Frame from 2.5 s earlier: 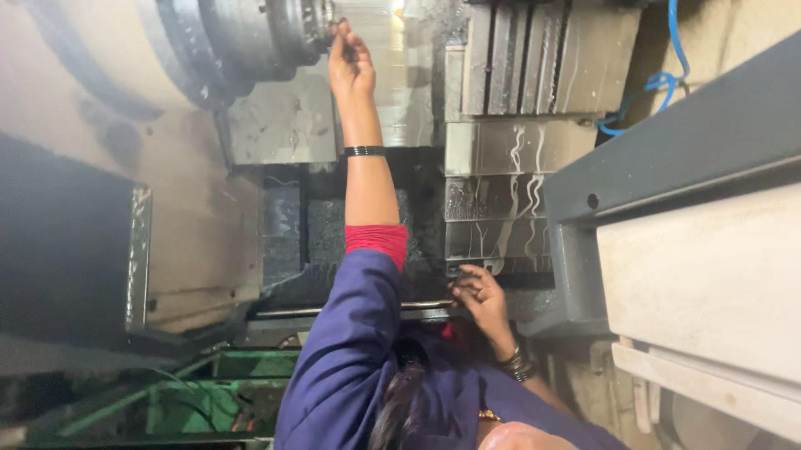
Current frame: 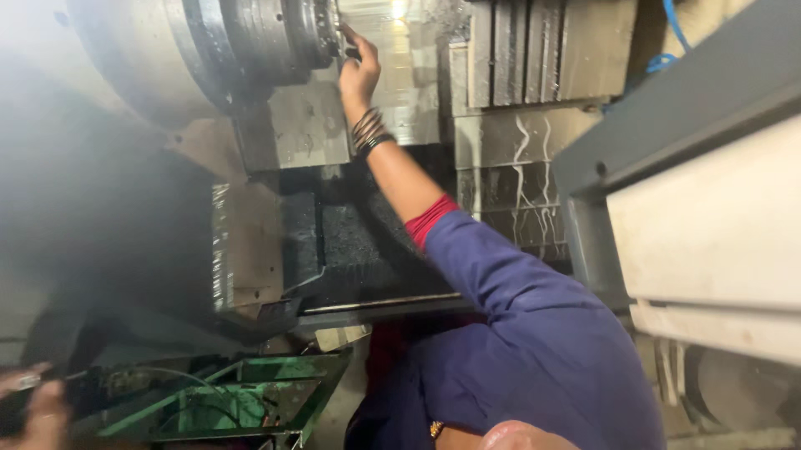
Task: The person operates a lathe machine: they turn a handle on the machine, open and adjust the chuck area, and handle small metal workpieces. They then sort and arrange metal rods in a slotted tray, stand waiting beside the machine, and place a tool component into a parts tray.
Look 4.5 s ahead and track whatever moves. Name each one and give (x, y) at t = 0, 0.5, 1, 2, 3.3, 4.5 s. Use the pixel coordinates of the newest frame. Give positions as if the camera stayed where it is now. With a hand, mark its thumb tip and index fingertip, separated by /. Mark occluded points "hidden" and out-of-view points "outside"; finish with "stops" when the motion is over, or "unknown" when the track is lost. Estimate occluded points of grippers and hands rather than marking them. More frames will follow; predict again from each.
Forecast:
dark sliding machine door with long steel handle: (100, 250) (249, 232) (320, 204) (329, 271) hidden hidden
small dark hollow metal pin: (28, 380) (322, 315) (523, 229) (356, 444) outside outside
left hand: (63, 402)/(59, 369) (324, 331)/(322, 303) (500, 251)/(506, 237) (341, 446)/(338, 440) outside outside
right hand: (354, 45)/(349, 4) (623, 332)/(649, 330) (674, 301)/(715, 284) outside outside outside

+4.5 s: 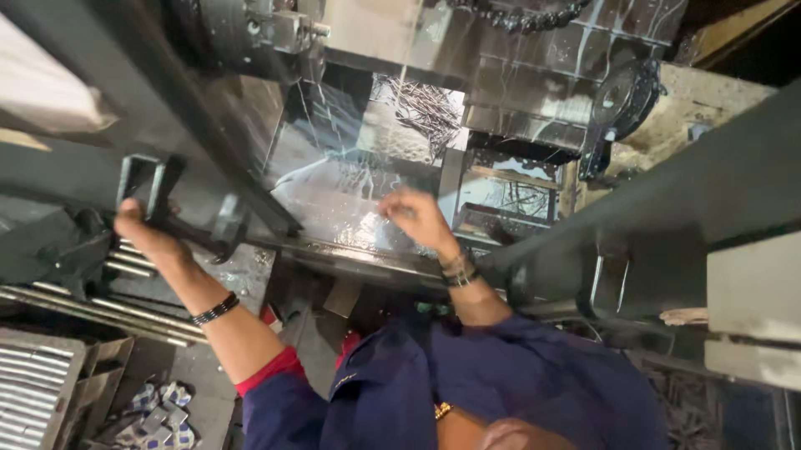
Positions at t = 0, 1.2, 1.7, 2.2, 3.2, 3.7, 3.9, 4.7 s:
grey sliding lathe door with window and bracket handle: (106, 131) (207, 161) (207, 161) (207, 161) (96, 129) (85, 138) (86, 135) (82, 141)
small dark hollow metal pin: (386, 209) (436, 283) hidden hidden (361, 270) hidden hidden hidden
short shiny metal sleeve: (319, 29) hidden (370, 226) (304, 245) (216, 229) (208, 225) stops
right hand: (389, 214)/(382, 208) (438, 283)/(432, 276) (616, 398)/(616, 394) outside (369, 275)/(354, 268) (354, 131)/(350, 122) (334, 56)/(333, 47) (315, 20)/(318, 14)

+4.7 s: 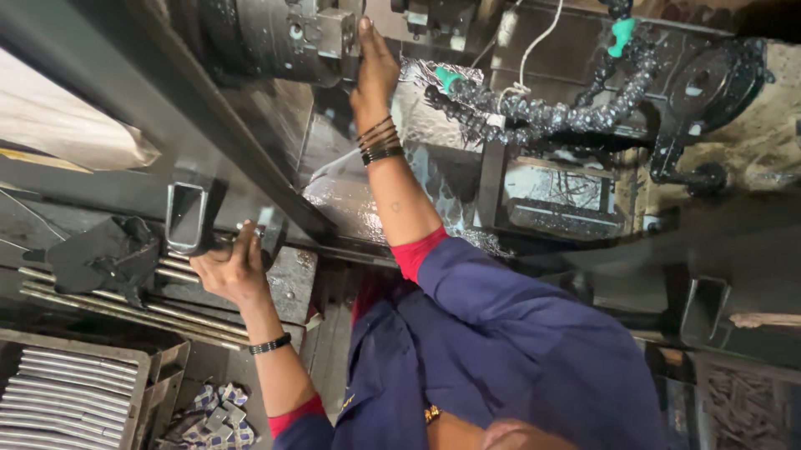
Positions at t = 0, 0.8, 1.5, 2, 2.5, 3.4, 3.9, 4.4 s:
grey sliding lathe door with window and bracket handle: (131, 144) (132, 154) (128, 153) (130, 151) (134, 155) (134, 140) (257, 112) (398, 120)
short shiny metal sleeve: (258, 230) (255, 233) (253, 238) (256, 238) (253, 241) (257, 244) (339, 267) (459, 296)
steel bar stock: (364, 24) (375, 28) (372, 29) (381, 32) (377, 35) (373, 33) hidden hidden
left hand: (258, 231)/(247, 221) (252, 234)/(244, 225) (253, 239)/(244, 228) (256, 240)/(245, 229) (254, 237)/(244, 230) (263, 252)/(254, 241) (340, 266)/(332, 255) (458, 303)/(468, 288)
right hand: (364, 3)/outside (363, 2)/(359, 1) (396, 20)/(390, 16) (379, 10)/(377, 15) (381, 13)/(381, 16) (385, 10)/(387, 16) (456, 275)/(458, 263) outside

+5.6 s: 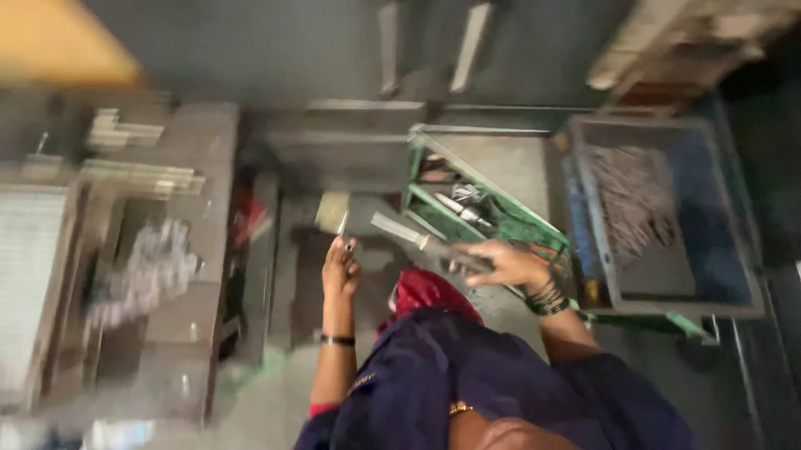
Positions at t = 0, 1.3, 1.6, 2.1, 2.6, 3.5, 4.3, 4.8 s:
short shiny metal sleeve: (345, 233) (338, 354) (344, 336) (300, 348) (242, 318) (154, 306) (143, 383) (131, 381)
flat hand file with dark handle: (428, 244) (402, 357) (426, 295) (627, 173) hidden hidden hidden hidden
small black snap gauge: hidden hidden hidden hidden hidden (193, 228) (124, 354) (119, 357)
left hand: (339, 235)/(342, 228) (331, 341)/(319, 334) (338, 324)/(327, 315) (301, 341)/(287, 333) (247, 315)/(230, 307) (157, 299)/(141, 303) (146, 374)/(136, 379) (145, 366)/(141, 393)
right hand: (468, 283)/(454, 259) (439, 363)/(416, 340) (467, 306)/(455, 292) (610, 160)/(615, 161) (280, 222)/(273, 217) (203, 232)/(178, 226) (133, 340)/(112, 357) (131, 348)/(109, 358)

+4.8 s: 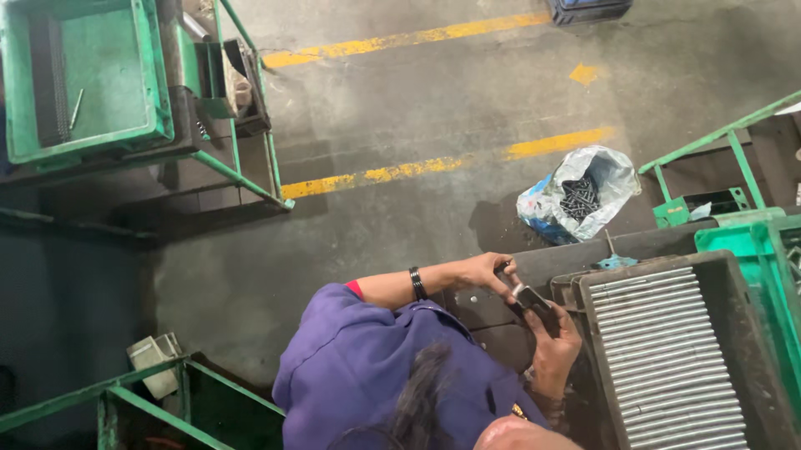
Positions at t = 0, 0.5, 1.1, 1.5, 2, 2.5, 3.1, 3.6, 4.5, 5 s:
small dark hollow metal pin: hidden hidden hidden hidden hidden hidden hidden hidden outside (623, 424)
short shiny metal sleeve: (517, 285) (516, 296) (512, 331) (506, 367) (508, 362) (559, 367) (650, 425) (525, 352) (587, 359) (626, 331)
small black snap gauge: (534, 304) (544, 319) (543, 379) (514, 390) (524, 406) outside outside (496, 408) stops
left hand: (510, 300)/(506, 275) (505, 308)/(504, 277) (497, 342)/(509, 312) (491, 367)/(509, 340) (490, 365)/(511, 345) (541, 367)/(560, 338) (608, 413)/(640, 376) (515, 353)/(529, 331) (578, 360)/(598, 356) (606, 333)/(639, 314)
right hand: (528, 313)/(543, 302) (543, 330)/(556, 317) (527, 381)/(544, 375) (505, 398)/(523, 396) (511, 405)/(531, 407) outside outside (501, 403)/(518, 413) outside (619, 392)/(632, 389)

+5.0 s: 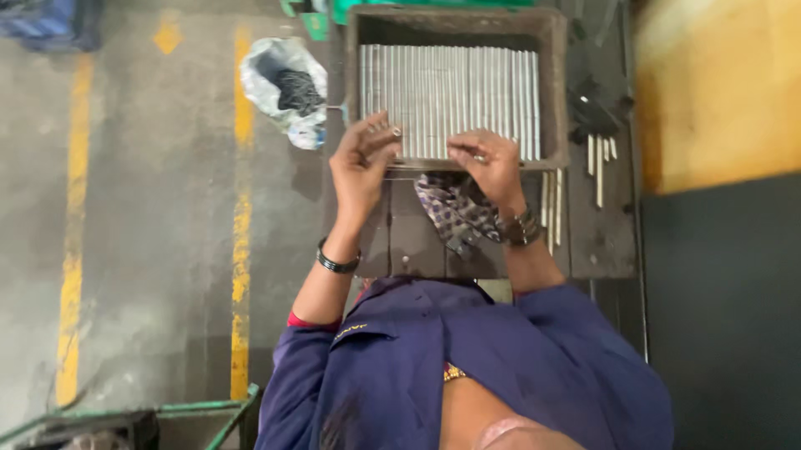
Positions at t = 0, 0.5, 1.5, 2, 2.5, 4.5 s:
small dark hollow metal pin: (479, 157) (366, 243) outside outside outside outside
short shiny metal sleeve: (396, 131) (357, 243) (280, 449) outside outside hidden
left hand: (396, 149)/(381, 116) (362, 245)/(350, 231) (287, 444)/(271, 445) outside outside outside
right hand: (453, 151)/(451, 139) (368, 248)/(357, 242) outside outside outside outside

